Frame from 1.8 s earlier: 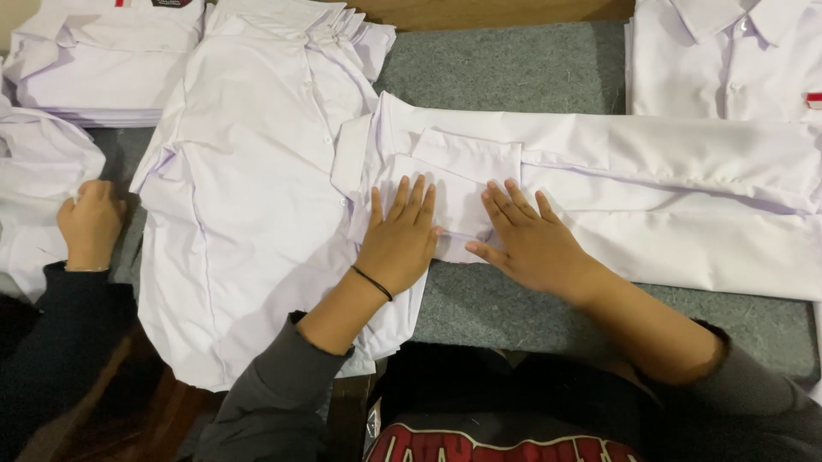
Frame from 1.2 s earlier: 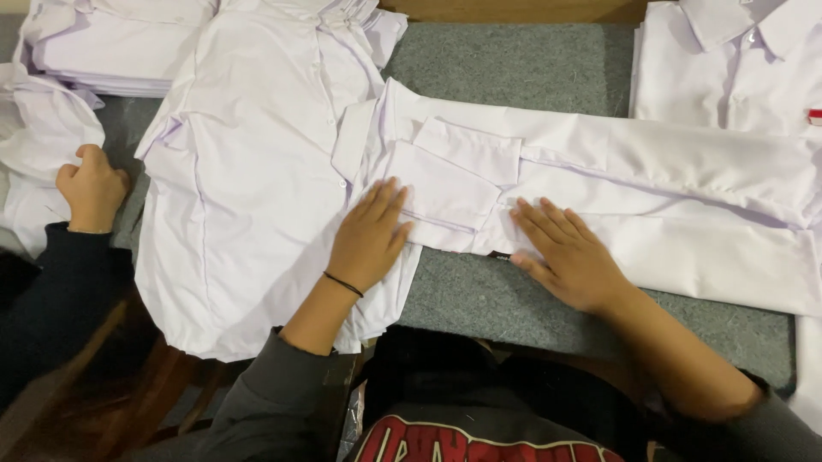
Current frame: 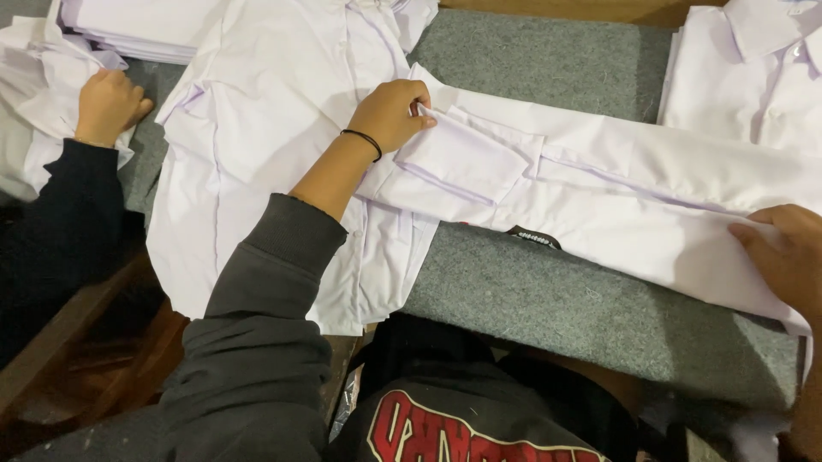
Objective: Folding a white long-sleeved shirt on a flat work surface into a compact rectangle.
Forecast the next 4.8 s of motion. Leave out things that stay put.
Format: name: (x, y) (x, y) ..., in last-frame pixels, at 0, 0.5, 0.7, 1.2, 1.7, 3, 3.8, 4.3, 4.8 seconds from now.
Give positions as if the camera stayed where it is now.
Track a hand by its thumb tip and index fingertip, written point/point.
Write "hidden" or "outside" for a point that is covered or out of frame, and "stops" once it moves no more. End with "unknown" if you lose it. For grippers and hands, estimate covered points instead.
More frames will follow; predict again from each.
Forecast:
white long-sleeved shirt with badge: (591, 195) (587, 188) (588, 190) (594, 190) (596, 194) (596, 194) (597, 197) (583, 228) (588, 232)
left hand: (432, 119)/(426, 115) (430, 122)/(428, 118) (430, 124)/(430, 121) (431, 123)/(427, 95) (509, 282)/(504, 223) (431, 232)/(433, 192) (365, 200)/(392, 191) (391, 255)/(386, 240) (477, 184)/(452, 137)
right hand: (738, 224)/(746, 230) (722, 219)/(739, 228) (721, 223)/(752, 240) (749, 217)/(775, 206) (528, 292)/(542, 232) (679, 299)/(702, 242) (820, 322)/(795, 301) (808, 371)/(783, 337) (697, 241)/(719, 196)

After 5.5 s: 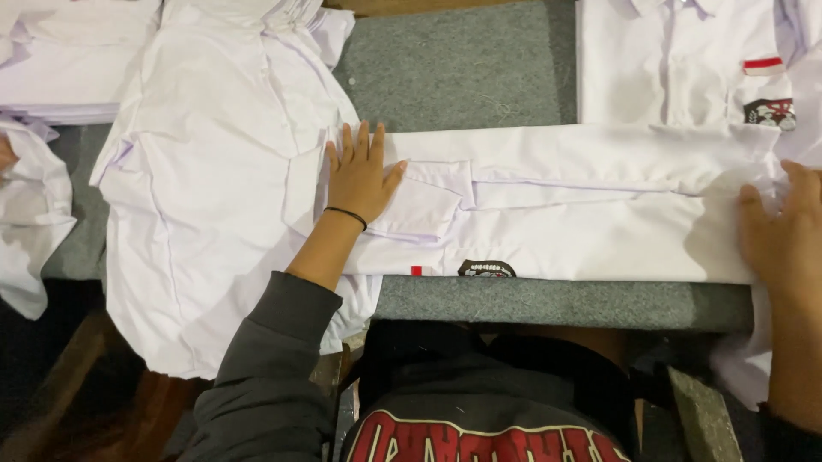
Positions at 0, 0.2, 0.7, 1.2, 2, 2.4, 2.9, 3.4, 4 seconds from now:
left hand: (404, 163)/(381, 126) (467, 184)/(460, 136) (687, 261)/(689, 203) (682, 209)/(687, 190) (682, 251)/(694, 211) (693, 249)/(697, 199) (667, 232)/(694, 197) (673, 226)/(699, 200) (680, 257)/(713, 227)
right hand: (750, 189)/(786, 164) (762, 176)/(775, 176) (766, 171)/(768, 175) (803, 186)/(722, 165) outside (786, 263)/(801, 237) (760, 230)/(797, 217) (750, 216)/(760, 217) (796, 256)/(781, 248)

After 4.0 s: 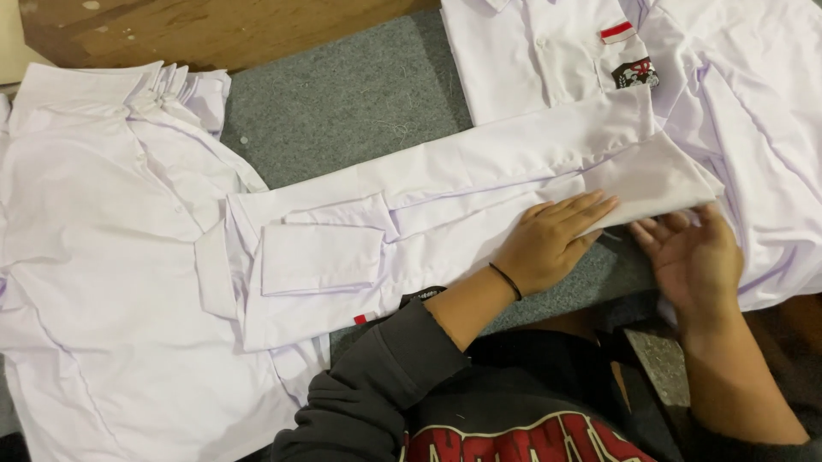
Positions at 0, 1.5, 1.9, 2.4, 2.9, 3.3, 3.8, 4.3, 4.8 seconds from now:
white long-sleeved shirt with badge: (447, 212) (447, 213) (452, 211) (436, 217) (415, 225) (411, 229) stops
left hand: (597, 236)/(616, 201) (593, 212)/(587, 162) (615, 203)/(607, 158) (600, 215)/(610, 180) (583, 260)/(585, 220) (534, 159)/(529, 135) (603, 122)/(554, 124) (550, 122)/(556, 119) (565, 112)/(574, 98)
right hand: (695, 206)/(682, 200) (748, 149)/(665, 123) (749, 144)/(659, 123) (678, 161)/(636, 124) (573, 228)/(564, 168) (553, 243)/(552, 184) (542, 253)/(540, 195) (540, 258)/(536, 202) (539, 271)/(533, 207)

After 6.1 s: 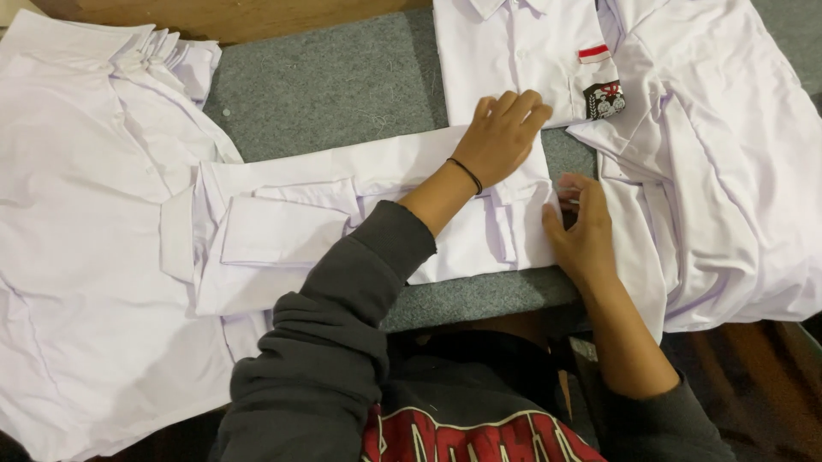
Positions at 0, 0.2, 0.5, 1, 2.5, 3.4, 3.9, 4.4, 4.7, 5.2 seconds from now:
white long-sleeved shirt with badge: (370, 216) (369, 215) (370, 214) (365, 213) (361, 214) (374, 213) (372, 216) (375, 214) (368, 215) (308, 233)
left hand: (536, 132)/(537, 123) (534, 199)/(534, 187) (506, 203)/(511, 199) (498, 189)/(503, 186) (504, 204)/(507, 200) (505, 234)/(507, 210) (530, 295)/(538, 244) (521, 267)/(513, 251) (498, 232)/(497, 190) (387, 197)/(391, 178)
right hand: (546, 205)/(568, 178) (538, 206)/(544, 187) (535, 212)/(538, 195) (533, 211)/(538, 199) (511, 219)/(508, 185) (491, 162)/(478, 133) (496, 155)/(502, 122) (526, 203)/(555, 191) (525, 194)/(541, 183) (378, 226)/(387, 192)

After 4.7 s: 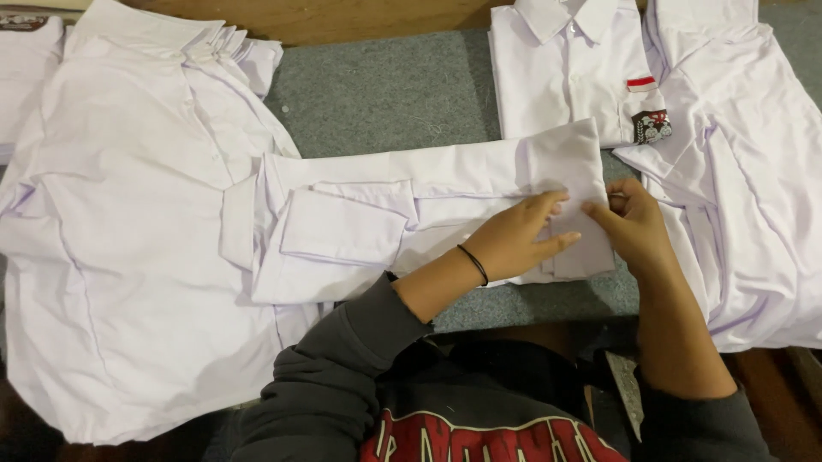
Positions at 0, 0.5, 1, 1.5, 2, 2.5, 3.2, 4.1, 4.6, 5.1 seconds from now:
white long-sleeved shirt with badge: (430, 218) (382, 229) (372, 217) (343, 219) (342, 219) (334, 222) (348, 222) stops
left hand: (572, 239)/(566, 201) (467, 200)/(467, 183) (333, 210)/(339, 196) (280, 220)/(289, 210) (275, 225)/(265, 217) (282, 236)/(285, 207) (281, 240)/(286, 210) (388, 267)/(378, 217) (420, 290)/(443, 268) (422, 284)/(443, 271)
right hand: (585, 208)/(600, 199) (456, 227)/(469, 194) (374, 281)/(373, 222) (341, 367)/(329, 351) (354, 354)/(342, 336) (356, 345)/(344, 301) (426, 342)/(405, 302) (415, 258)/(401, 252) (411, 137)/(404, 123) (405, 142)/(406, 135)

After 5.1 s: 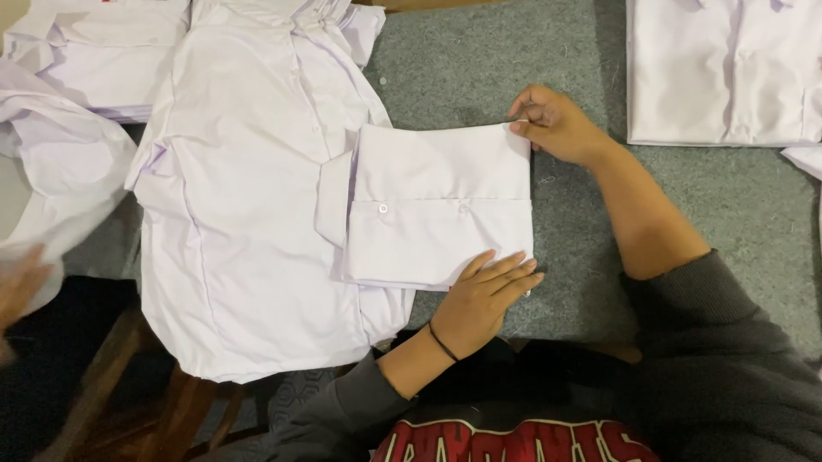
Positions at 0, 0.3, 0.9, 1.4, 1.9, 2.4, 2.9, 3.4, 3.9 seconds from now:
left hand: (514, 287)/(541, 276) (527, 304)/(549, 277) (443, 236)/(417, 179) (466, 273)/(417, 207) (468, 273)/(418, 211) (467, 272)/(421, 210) (473, 262)/(458, 212) stops
right hand: (512, 126)/(514, 117) (514, 126)/(510, 106) (478, 172)/(465, 147) (463, 155)/(450, 138) (475, 140)/(462, 128) (461, 185)/(455, 182) (464, 204)/(461, 203) stops

